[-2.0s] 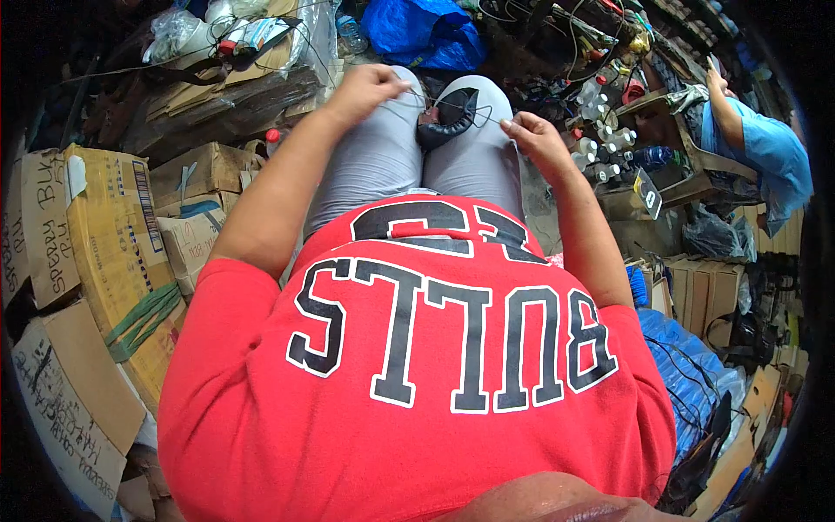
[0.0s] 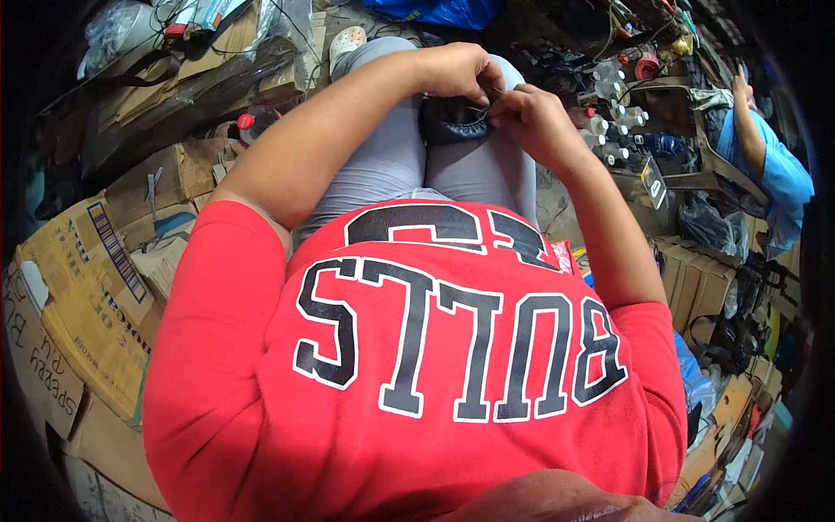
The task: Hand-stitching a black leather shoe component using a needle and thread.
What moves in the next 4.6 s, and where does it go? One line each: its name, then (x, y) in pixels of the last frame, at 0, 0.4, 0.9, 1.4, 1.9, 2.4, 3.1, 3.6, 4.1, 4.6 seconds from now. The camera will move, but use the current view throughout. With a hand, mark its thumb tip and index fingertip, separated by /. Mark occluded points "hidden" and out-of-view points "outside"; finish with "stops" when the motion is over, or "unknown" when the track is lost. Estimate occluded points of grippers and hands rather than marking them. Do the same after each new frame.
black and brown leather shoe upper: (454, 120) (452, 104) (452, 104) (452, 104) (452, 104) (482, 116) (509, 123) (521, 138) (478, 111) (463, 115)
long black thread: (488, 112) (491, 115) (513, 105) (490, 120) (487, 111) (534, 152) (339, 87) (542, 134) (481, 96) (515, 137)
left hand: (479, 106)/(489, 102) (405, 109)/(398, 97) (430, 15)/(424, 54) (451, 89)/(440, 119) (416, 134)/(419, 107) (463, 148)/(464, 124) (507, 166)/(511, 144) (416, 41)/(433, 24) outside (501, 108)/(493, 97)
right hand: (507, 119)/(495, 113) (503, 111)/(510, 113) (567, 81)/(559, 107) (532, 85)/(538, 110) (520, 93)/(509, 60) (495, 115)/(505, 125) (542, 129)/(548, 141) (568, 158)/(580, 171) (512, 106)/(523, 113) (504, 127)/(520, 139)

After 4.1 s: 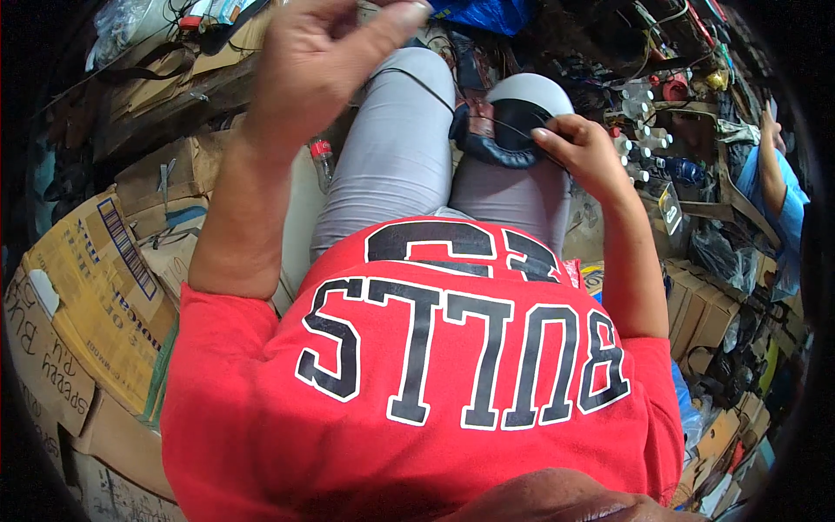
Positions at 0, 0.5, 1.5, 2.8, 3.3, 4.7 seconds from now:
black and brown leather shoe upper: (502, 133) (487, 136) (483, 130) (486, 128) (489, 126) (493, 124)
long black thread: (509, 127) (537, 166) (530, 150) (527, 143) (524, 147) (502, 114)
silver sewing needle: hidden (526, 149) (527, 136) (497, 120) (496, 114) hidden
left hand: (403, 11)/(411, 7) (526, 134)/(520, 121) (507, 118)/(521, 116) (496, 101)/(508, 92) (463, 116)/(478, 108) (327, 2)/(325, 2)
right hand: (538, 132)/(548, 139) (528, 155)/(543, 168) (549, 155)/(539, 140) (525, 147)/(523, 129) (534, 158)/(521, 133) (525, 121)/(531, 131)

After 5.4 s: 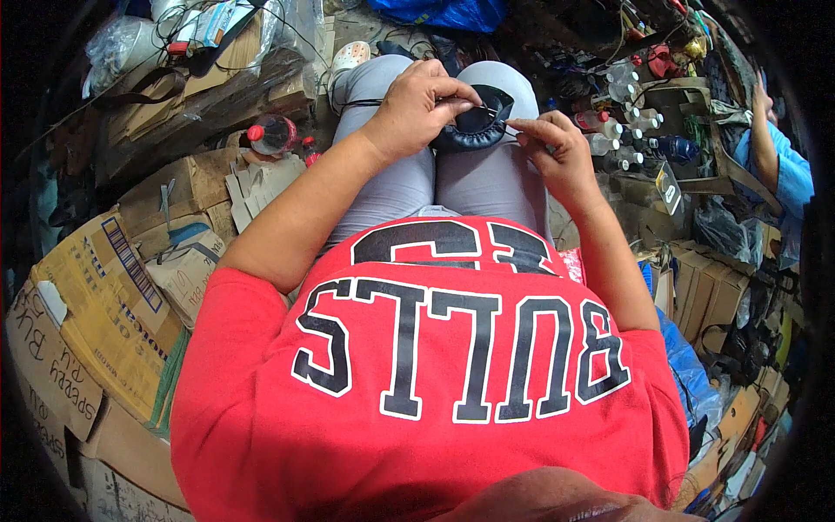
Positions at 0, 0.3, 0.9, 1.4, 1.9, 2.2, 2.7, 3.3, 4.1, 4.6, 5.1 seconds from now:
long black thread: (511, 137) (518, 138) (517, 136) (363, 100) (512, 122) (519, 130) (518, 126) (522, 117) (520, 119) (505, 112) (521, 124)
left hand: (460, 106)/(470, 99) (461, 109)/(477, 104) (476, 106)/(488, 104) (475, 118)/(479, 108) (461, 112)/(455, 109) (476, 108)/(480, 104) (469, 108)/(471, 103) (344, 82)/(350, 81) (57, 125)/(50, 126) (418, 95)/(412, 97) (450, 97)/(459, 69)
right hand: (525, 144)/(513, 125) (528, 130)/(510, 118) (517, 129)/(502, 117) (508, 130)/(501, 115) (521, 120)/(526, 122) (538, 142)/(539, 145) (546, 113)/(547, 106) (577, 114)/(573, 116) (673, 242)/(677, 237) (530, 133)/(533, 143) (554, 118)/(547, 99)

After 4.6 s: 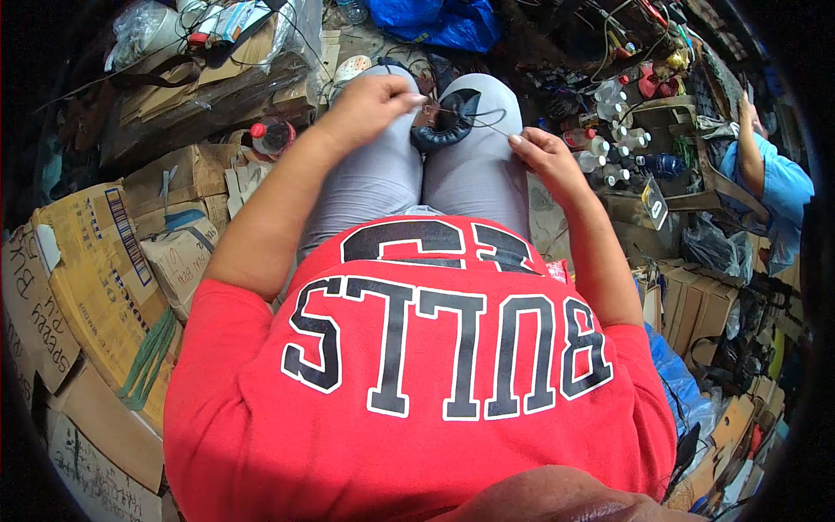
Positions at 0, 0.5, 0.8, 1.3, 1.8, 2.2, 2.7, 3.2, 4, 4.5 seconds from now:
long black thread: (488, 119) (503, 130) (503, 130) (497, 140) (489, 134) (492, 128) (490, 126) (502, 137) stops
silver sewing needle: hidden hidden (489, 119) (482, 125) (457, 127) hidden hidden hidden (502, 120) (496, 128)
left hand: (409, 101)/(403, 104) (437, 102)/(446, 78) (475, 120)/(474, 109) (468, 122)/(476, 118) (461, 123)/(478, 119) (416, 123)/(417, 108) (405, 31)/(390, 67) (399, 59)/(405, 55) (484, 115)/(486, 112) (476, 117)/(488, 114)
right hand: (512, 139)/(516, 149) (535, 126)/(529, 108) (504, 121)/(499, 112) (498, 137)/(493, 127) (499, 127)/(486, 125) (494, 137)/(492, 130) (571, 99)/(563, 126) (558, 135)/(558, 120) (523, 139)/(518, 130) (516, 138)/(505, 128)

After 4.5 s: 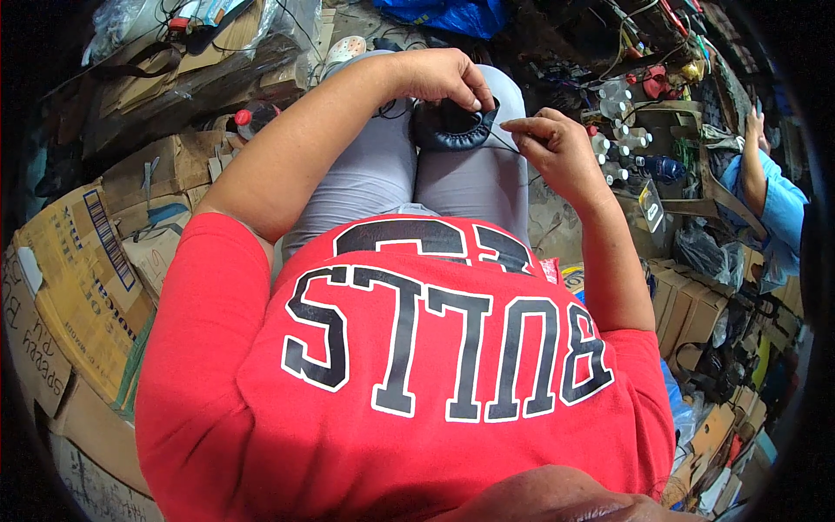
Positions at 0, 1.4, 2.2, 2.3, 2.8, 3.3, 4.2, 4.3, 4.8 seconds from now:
silver sewing needle: (500, 127) (489, 113) (486, 123) (482, 118) (487, 119) hidden hidden hidden hidden
left hand: (479, 113)/(491, 109) (474, 99)/(490, 90) (451, 117)/(464, 112) (440, 122)/(455, 116) (443, 112)/(461, 107) (442, 112)/(460, 109) (452, 121)/(465, 107) (458, 120)/(466, 108) (465, 118)/(467, 108)
right hand: (520, 139)/(509, 127) (495, 132)/(495, 118) (509, 139)/(494, 119) (510, 144)/(493, 124) (511, 132)/(493, 122) (510, 125)/(495, 120) (498, 132)/(489, 113) (496, 127)/(488, 110) (494, 128)/(494, 119)

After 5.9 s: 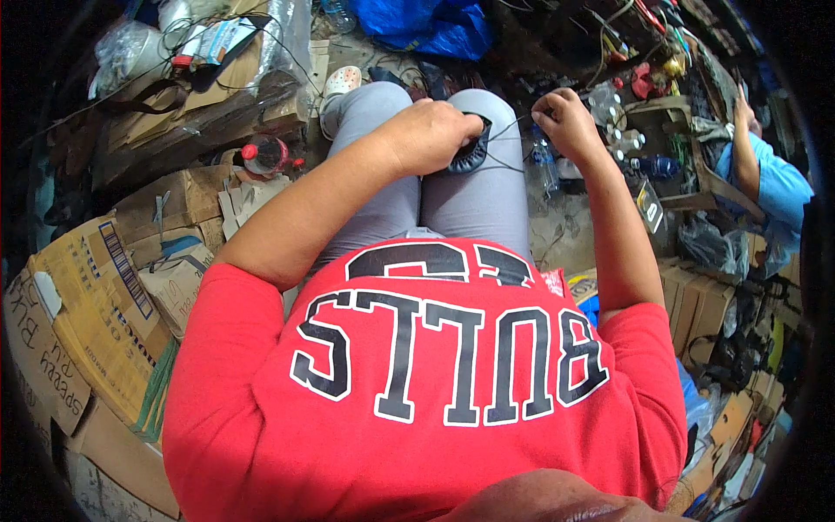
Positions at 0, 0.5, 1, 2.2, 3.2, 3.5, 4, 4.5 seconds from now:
black and brown leather shoe upper: (467, 146) (455, 149) (444, 143) (444, 143) (444, 143) (442, 151) (445, 149) (444, 156)
long black thread: (506, 132) (495, 159) (495, 144) (495, 143) (494, 140) (494, 140) (492, 152) (486, 156)
silver sewing needle: hidden hidden hidden hidden hidden (484, 133) (477, 139) (459, 149)
left hand: (462, 138)/(463, 134) (453, 142)/(454, 135) (402, 96)/(399, 99) (124, 87)/(117, 84) (365, 104)/(369, 80) (470, 133)/(470, 121) (468, 139)/(475, 133) (457, 148)/(478, 137)
right hand: (531, 113)/(535, 107) (495, 142)/(491, 135) (508, 109)/(505, 111) (646, 246)/(650, 237) (544, 149)/(535, 133) (504, 134)/(498, 126) (495, 150)/(488, 141) (501, 147)/(485, 145)

